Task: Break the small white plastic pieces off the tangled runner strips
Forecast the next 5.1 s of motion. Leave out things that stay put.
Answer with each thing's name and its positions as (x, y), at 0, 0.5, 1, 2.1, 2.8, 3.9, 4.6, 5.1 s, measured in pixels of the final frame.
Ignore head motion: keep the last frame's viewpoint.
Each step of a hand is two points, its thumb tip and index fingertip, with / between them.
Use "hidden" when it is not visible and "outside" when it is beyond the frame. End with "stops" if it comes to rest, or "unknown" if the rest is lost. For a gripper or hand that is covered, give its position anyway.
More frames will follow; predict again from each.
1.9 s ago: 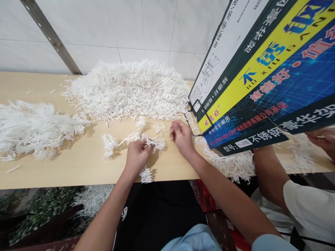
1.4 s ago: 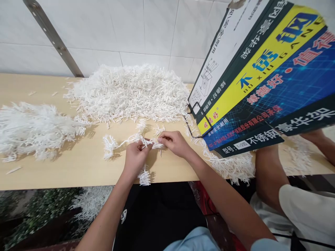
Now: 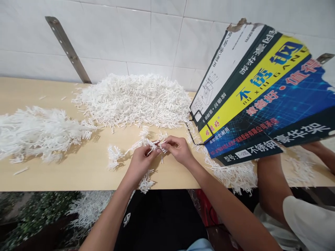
left hand: (161, 149)/(160, 152) (155, 151)/(152, 157) (158, 154)/(150, 161) (156, 152)/(151, 158) (155, 149)/(149, 157) (156, 154)/(150, 159) (155, 149)/(151, 157) (157, 152)/(151, 160)
right hand: (161, 144)/(163, 147) (176, 132)/(175, 134) (179, 131)/(175, 134) (159, 145)/(159, 151) (163, 140)/(158, 139) (162, 143)/(163, 151) (158, 146)/(158, 150) (167, 138)/(162, 133)

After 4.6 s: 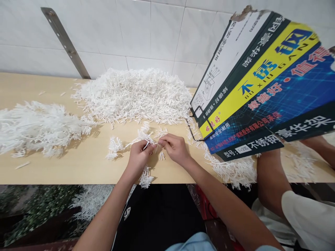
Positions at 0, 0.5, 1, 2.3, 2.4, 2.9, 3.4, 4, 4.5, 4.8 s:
left hand: (154, 144)/(150, 152) (156, 147)/(151, 155) (161, 142)/(160, 143) (159, 144)/(154, 152) (158, 145)/(153, 153) (159, 143)/(156, 151) (155, 144)/(153, 152) (157, 141)/(155, 148) (155, 140)/(154, 146) (158, 142)/(155, 150)
right hand: (158, 142)/(158, 145) (167, 133)/(161, 129) (165, 133)/(167, 141) (165, 134)/(164, 139) (176, 126)/(171, 132) (164, 134)/(163, 139) (173, 127)/(171, 130) (160, 141)/(157, 144) (164, 135)/(162, 131) (166, 136)/(165, 139)

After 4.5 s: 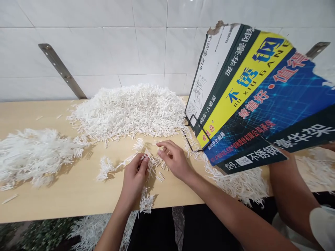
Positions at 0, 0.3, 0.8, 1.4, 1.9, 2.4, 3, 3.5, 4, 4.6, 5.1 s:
white plastic runner strip: (139, 158) (142, 158) (133, 157) (134, 161) (117, 163) (117, 162) (126, 157) (132, 162) (128, 165) (127, 161) (133, 163)
left hand: (149, 157)/(149, 163) (152, 159)/(150, 168) (139, 152)/(139, 156) (142, 157)/(143, 166) (118, 156)/(116, 160) (116, 154)/(114, 159) (138, 152)/(138, 160) (143, 158)/(144, 153) (140, 160)/(141, 154) (137, 157)/(129, 150) (141, 162)/(142, 157)
right hand: (158, 151)/(155, 146) (161, 151)/(159, 155) (164, 154)/(159, 156) (155, 142)/(153, 146) (158, 149)/(150, 146) (152, 151)/(146, 151) (159, 146)/(155, 144) (155, 144)/(157, 144) (161, 141)/(157, 143) (149, 155)/(150, 146) (152, 151)/(151, 142)

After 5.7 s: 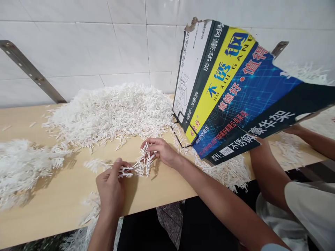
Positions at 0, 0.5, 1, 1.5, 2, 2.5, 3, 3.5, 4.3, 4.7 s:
left hand: (119, 158)/(126, 169) (127, 158)/(130, 153) (128, 164)/(137, 157) (128, 161)/(117, 150) (139, 161)/(144, 165) (144, 166)/(147, 173) (140, 161)/(143, 156) (139, 160)/(137, 161) (139, 159)/(138, 160) (148, 163)/(148, 165)
right hand: (146, 150)/(142, 147) (149, 148)/(145, 143) (148, 152)/(145, 139) (152, 149)/(146, 141) (155, 144)/(151, 138) (153, 148)/(147, 141) (145, 152)/(143, 149) (142, 160)/(137, 156) (140, 161)/(137, 157) (143, 150)/(143, 149)

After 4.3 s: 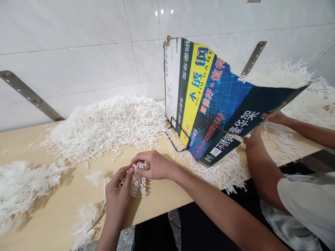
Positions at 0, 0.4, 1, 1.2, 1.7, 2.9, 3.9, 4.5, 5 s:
white plastic runner strip: (120, 183) (121, 184) (123, 183) (121, 183) (121, 184) (119, 190) (120, 187) (121, 185) (120, 188)
left hand: (133, 168)/(134, 170) (144, 172)/(144, 173) (144, 176)/(145, 186) (142, 176)/(145, 184) (137, 172)/(142, 177) (139, 178)/(141, 184) (140, 178)/(142, 182) (140, 177)/(142, 182) (141, 176)/(142, 178)
right hand: (134, 170)/(131, 167) (136, 159)/(137, 158) (147, 148)/(142, 149) (138, 168)/(132, 166) (144, 163)/(141, 165) (143, 159)/(142, 161) (140, 164)/(138, 158) (142, 164)/(136, 159) (144, 166)/(137, 163)

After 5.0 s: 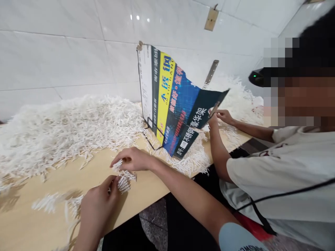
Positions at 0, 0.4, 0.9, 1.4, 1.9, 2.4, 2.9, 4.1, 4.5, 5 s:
white plastic runner strip: (92, 197) (92, 197) (90, 194) (91, 194) (90, 197) (87, 198) (87, 199) (86, 198) (85, 197) (89, 195)
left hand: (117, 179)/(119, 182) (118, 179)/(121, 182) (116, 179)/(121, 184) (115, 179)/(119, 183) (114, 182)/(117, 190) (114, 180)/(118, 185) (114, 177)/(118, 183) (115, 178)/(121, 184) (109, 177)/(115, 187) (118, 175)/(118, 167)
right hand: (121, 168)/(113, 167) (119, 165)/(111, 166) (123, 160)/(118, 161) (121, 164)/(120, 162) (122, 148)/(124, 148) (116, 164)/(111, 159) (124, 147)/(119, 147) (125, 169)/(110, 166) (124, 176)/(115, 169) (109, 164)/(117, 163)

